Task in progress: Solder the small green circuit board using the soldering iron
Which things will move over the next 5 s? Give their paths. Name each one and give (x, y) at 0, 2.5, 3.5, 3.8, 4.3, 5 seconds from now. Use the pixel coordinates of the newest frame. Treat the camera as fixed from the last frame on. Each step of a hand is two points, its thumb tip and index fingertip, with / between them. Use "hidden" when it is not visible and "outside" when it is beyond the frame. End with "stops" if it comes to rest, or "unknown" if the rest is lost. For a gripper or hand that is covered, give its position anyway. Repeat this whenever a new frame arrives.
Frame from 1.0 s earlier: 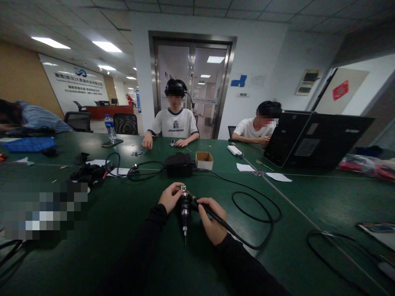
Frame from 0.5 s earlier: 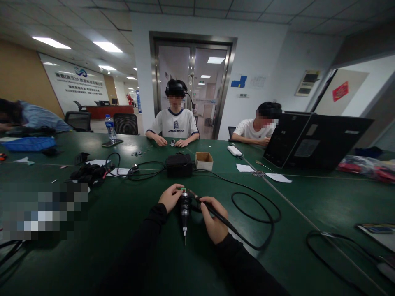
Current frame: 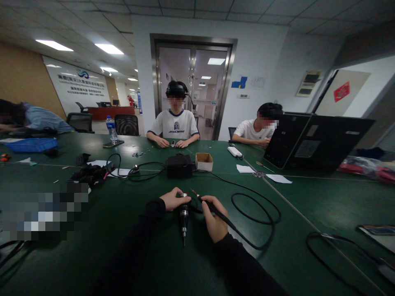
black electric screwdriver with small green circuit board: (184, 213) (74, 230) (185, 214) stops
left hand: (189, 198)/(182, 196) (84, 223)/(94, 208) (193, 204)/(184, 194) (182, 187)/(182, 190) (185, 189)/(188, 193) (184, 193)/(186, 189)

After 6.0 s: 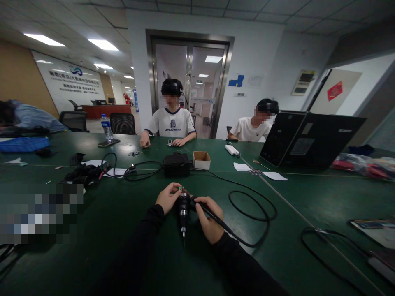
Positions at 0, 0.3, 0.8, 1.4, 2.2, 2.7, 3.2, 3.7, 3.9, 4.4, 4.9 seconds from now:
black electric screwdriver with small green circuit board: (183, 212) (183, 212) (183, 212) (183, 213) (184, 212) (183, 212) (183, 213) (184, 213) (184, 212) (184, 216) (131, 225)
black corded soldering iron: (204, 208) (204, 208) (204, 208) (204, 209) (205, 208) (204, 209) (205, 208) (207, 209) (209, 207) stops
left hand: (181, 192)/(182, 188) (181, 192)/(181, 188) (180, 191)/(182, 188) (181, 191)/(182, 187) (181, 191)/(182, 187) (181, 191)/(182, 187) (181, 191)/(182, 187) (181, 191)/(182, 188) (181, 191)/(182, 189) (193, 203)/(185, 194) (140, 218)/(142, 201)
right hand: (199, 205)/(195, 203) (199, 205)/(195, 204) (198, 205)/(195, 205) (198, 206)/(195, 204) (200, 205)/(196, 204) (199, 206)/(195, 205) (200, 205)/(196, 205) (200, 204)/(197, 205) (203, 202)/(200, 202) (204, 199)/(202, 198) (204, 199)/(202, 199)

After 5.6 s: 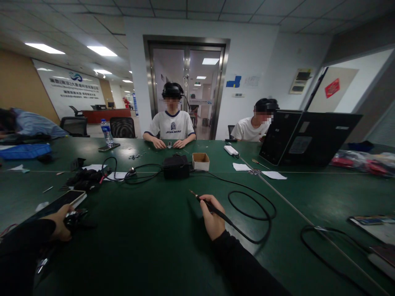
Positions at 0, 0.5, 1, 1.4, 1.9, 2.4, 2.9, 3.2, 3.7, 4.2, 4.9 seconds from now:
black electric screwdriver with small green circuit board: (105, 231) (87, 233) (171, 220) (187, 215) stops
right hand: (203, 200)/(200, 201) (202, 200)/(200, 201) (203, 200)/(200, 200) (203, 200)/(201, 200) (203, 200)/(200, 200) (199, 206)/(195, 207) stops

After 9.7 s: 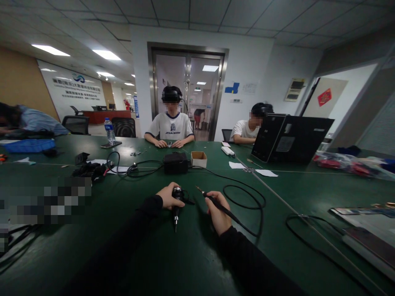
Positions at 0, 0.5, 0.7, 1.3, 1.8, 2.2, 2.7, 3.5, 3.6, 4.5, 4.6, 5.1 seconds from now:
black corded soldering iron: (214, 201) (214, 201) (213, 200) (203, 196) (198, 201) stops
left hand: (184, 205)/(179, 189) (178, 180)/(178, 184) (178, 182)/(181, 189) (176, 186)/(177, 184) stops
right hand: (207, 198)/(207, 196) (206, 198)/(207, 196) (206, 197)/(206, 193) (197, 194)/(196, 192) (192, 199)/(189, 195) stops

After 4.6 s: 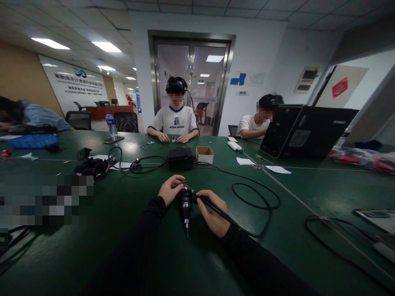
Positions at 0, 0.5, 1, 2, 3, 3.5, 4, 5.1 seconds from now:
black electric screwdriver with small green circuit board: (186, 205) (186, 205) (186, 205) hidden (186, 205) (186, 205) (186, 205) (82, 223)
black corded soldering iron: (207, 202) (208, 201) (213, 198) hidden (215, 195) stops
left hand: (184, 185)/(184, 180) (183, 185)/(184, 181) (183, 185)/(185, 183) (239, 208)/(244, 232) unknown
right hand: (200, 200)/(197, 196) (201, 198)/(199, 196) (207, 195)/(205, 192) unknown

